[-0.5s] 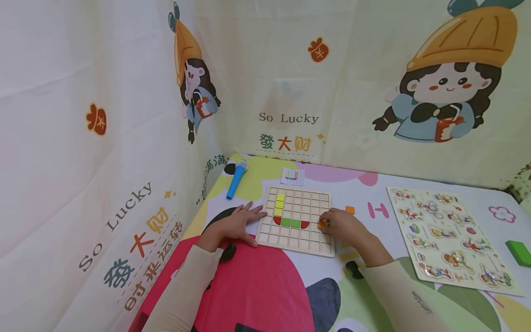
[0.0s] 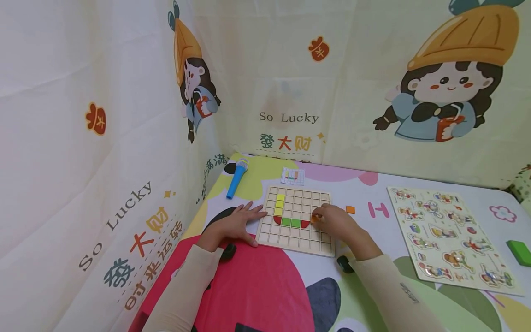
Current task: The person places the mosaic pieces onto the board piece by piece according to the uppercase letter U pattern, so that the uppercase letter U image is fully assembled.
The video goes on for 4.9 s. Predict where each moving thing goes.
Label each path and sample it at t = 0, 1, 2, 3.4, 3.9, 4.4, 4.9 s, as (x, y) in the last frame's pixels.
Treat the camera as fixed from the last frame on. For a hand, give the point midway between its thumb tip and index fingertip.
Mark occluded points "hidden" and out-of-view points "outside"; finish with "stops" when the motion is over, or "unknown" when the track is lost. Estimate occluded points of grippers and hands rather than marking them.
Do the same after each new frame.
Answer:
orange square mosaic tile: hidden hidden hidden (343, 220) (338, 216) (325, 212) (316, 209)
right hand: (313, 224) (304, 219) (308, 218) (345, 224) (340, 218) (325, 214) (316, 212)

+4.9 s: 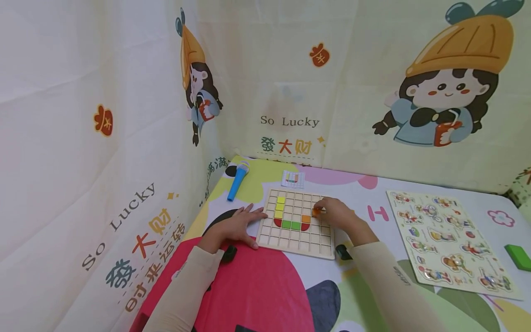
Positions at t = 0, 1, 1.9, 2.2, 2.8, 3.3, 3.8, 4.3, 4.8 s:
right hand: (316, 214) (306, 212) (306, 212) (306, 212) (315, 212) (334, 213) (351, 215) (356, 217) (350, 214)

